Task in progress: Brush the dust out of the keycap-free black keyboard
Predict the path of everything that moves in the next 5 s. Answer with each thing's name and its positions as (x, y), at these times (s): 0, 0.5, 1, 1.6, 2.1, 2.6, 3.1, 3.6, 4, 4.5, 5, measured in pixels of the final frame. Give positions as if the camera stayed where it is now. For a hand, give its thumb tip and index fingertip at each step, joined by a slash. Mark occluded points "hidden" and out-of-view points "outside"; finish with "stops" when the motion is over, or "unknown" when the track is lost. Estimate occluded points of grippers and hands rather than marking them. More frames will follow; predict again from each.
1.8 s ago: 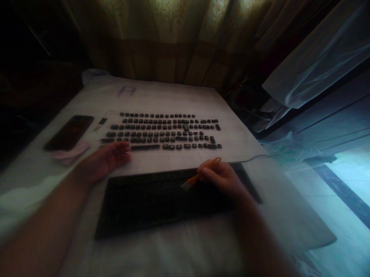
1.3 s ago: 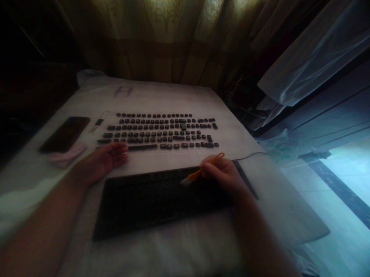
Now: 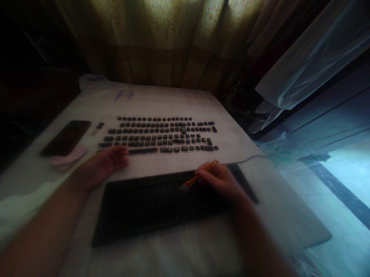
small orange-handled brush: (199, 175) (199, 175) (196, 179) (198, 177) (195, 180) (197, 179) (195, 181) (197, 181) (194, 183) (192, 182) (194, 180)
right hand: (196, 172)/(197, 179) (197, 171)/(196, 175) (193, 176)/(193, 180) (197, 175)/(195, 177) (194, 180)/(192, 181) (197, 179)/(195, 180) (195, 181)/(193, 181) (196, 181)/(194, 181) (193, 181)/(191, 183) (192, 181)/(188, 180) (192, 180)/(189, 180)

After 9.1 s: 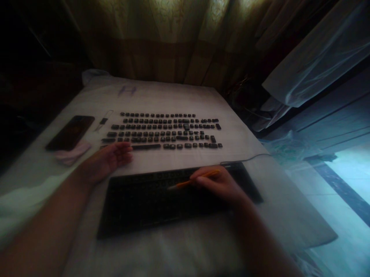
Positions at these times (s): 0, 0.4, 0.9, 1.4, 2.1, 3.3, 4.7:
small orange-handled brush: (194, 181) (198, 178) (194, 183) (226, 174) (228, 182) (189, 163) (184, 175)
left hand: (121, 145)/(126, 144) (121, 146)/(126, 144) (121, 146)/(126, 144) (118, 146)/(122, 145) (103, 168)/(108, 162) (111, 150)/(110, 166) (110, 151)/(109, 167)
right hand: (195, 179)/(190, 180) (197, 177)/(193, 178) (191, 184)/(187, 184) (221, 170)/(217, 171) (225, 180)/(217, 175) (179, 174)/(177, 177) (170, 181)/(168, 183)

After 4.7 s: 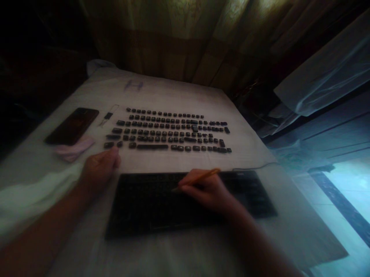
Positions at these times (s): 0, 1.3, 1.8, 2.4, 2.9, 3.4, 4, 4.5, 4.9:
small orange-handled brush: (197, 181) (203, 182) (200, 185) (203, 184) (202, 185) (204, 177) (201, 183) stops
right hand: (182, 187)/(178, 189) (188, 188)/(184, 189) (185, 193)/(181, 192) (188, 191)/(184, 191) (186, 193)/(182, 193) (188, 185)/(186, 182) (190, 188)/(185, 187) (190, 188)/(186, 189) (192, 184)/(187, 186)

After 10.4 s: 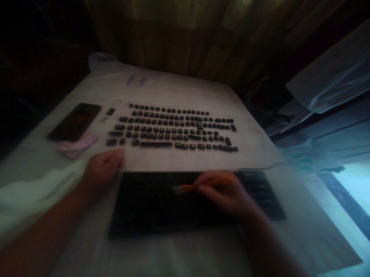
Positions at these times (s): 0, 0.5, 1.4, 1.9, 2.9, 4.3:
left hand: (122, 151)/(119, 168) (122, 151)/(119, 168) (123, 152)/(119, 168) (122, 152)/(118, 168) (123, 152)/(119, 168) (128, 157)/(120, 173)

